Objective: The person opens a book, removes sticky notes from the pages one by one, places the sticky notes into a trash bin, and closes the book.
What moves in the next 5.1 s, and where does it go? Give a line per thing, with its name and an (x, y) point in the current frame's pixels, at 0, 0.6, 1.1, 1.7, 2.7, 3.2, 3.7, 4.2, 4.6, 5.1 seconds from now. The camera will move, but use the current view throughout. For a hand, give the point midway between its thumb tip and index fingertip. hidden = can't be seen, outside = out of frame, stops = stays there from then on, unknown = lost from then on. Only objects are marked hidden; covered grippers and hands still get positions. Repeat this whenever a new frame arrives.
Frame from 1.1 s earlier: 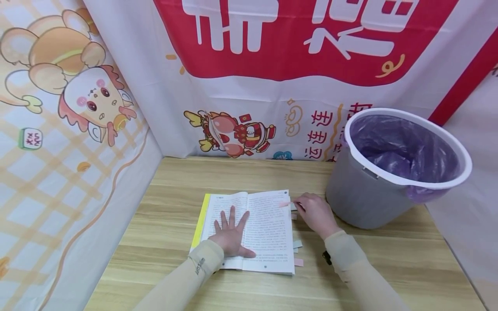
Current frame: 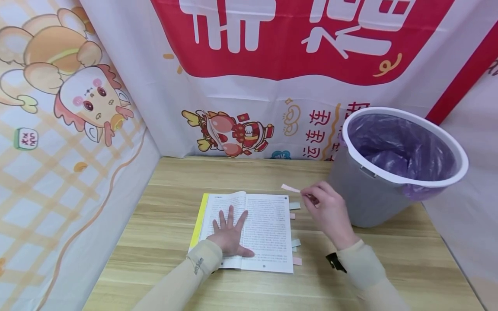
pink sticky note strip: (292, 189) (363, 162) (383, 160) (381, 159) (379, 163) hidden hidden hidden hidden hidden
right hand: (299, 195) (377, 167) (397, 165) (394, 164) (389, 163) (385, 164) (385, 164) (387, 167) (378, 184) (347, 204)

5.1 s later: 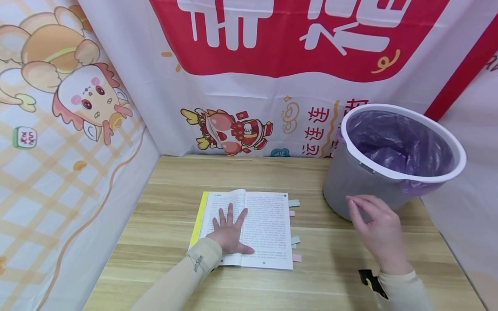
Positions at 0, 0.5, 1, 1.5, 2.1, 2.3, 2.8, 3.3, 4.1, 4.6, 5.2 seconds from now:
right hand: (345, 201) (336, 204) (337, 205) (333, 210) (323, 219) (319, 222) (313, 227) (304, 235) (294, 244) (293, 246) (291, 247)

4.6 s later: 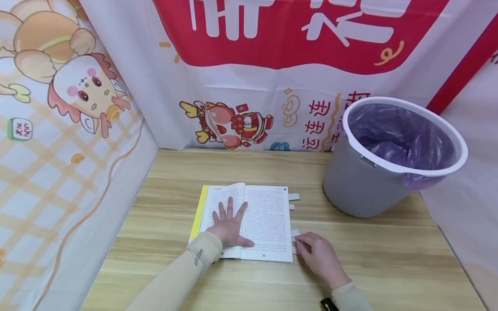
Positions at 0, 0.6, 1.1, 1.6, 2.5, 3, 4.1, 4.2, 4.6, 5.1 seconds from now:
pale green sticky note strip: (295, 232) (295, 232) (295, 232) (295, 232) (295, 232) (295, 232) (295, 232) (295, 232) (295, 232) (283, 229)
right hand: (292, 240) (290, 241) (285, 241) (278, 237) (231, 241) (226, 246) (284, 230) (287, 230) stops

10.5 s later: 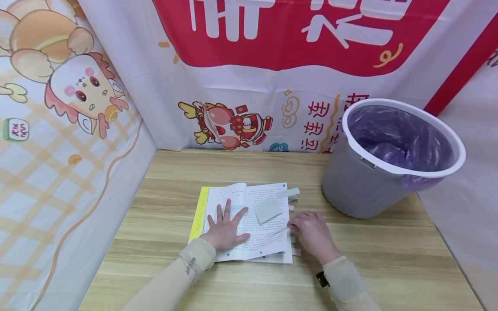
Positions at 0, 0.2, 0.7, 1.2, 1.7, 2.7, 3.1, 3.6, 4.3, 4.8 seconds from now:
pale green sticky note strip: (282, 230) (282, 230) (283, 229) (291, 216) (306, 213) (390, 158) (390, 154) (389, 150) (391, 152) (376, 151)
right hand: (285, 226) (285, 226) (286, 225) (294, 218) (307, 216) (405, 162) (404, 154) (396, 152) (405, 152) (400, 153)

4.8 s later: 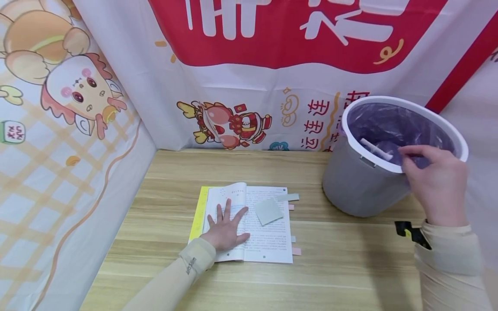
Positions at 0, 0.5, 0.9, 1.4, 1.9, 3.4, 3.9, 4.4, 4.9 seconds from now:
pale green sticky note strip: (289, 197) (289, 197) (289, 197) (289, 197) (285, 198) (284, 195) (284, 192) (288, 185) (304, 186)
right hand: (400, 151) (392, 156) (323, 188) (296, 201) (288, 201) (285, 193) (287, 189) (290, 184) (310, 190)

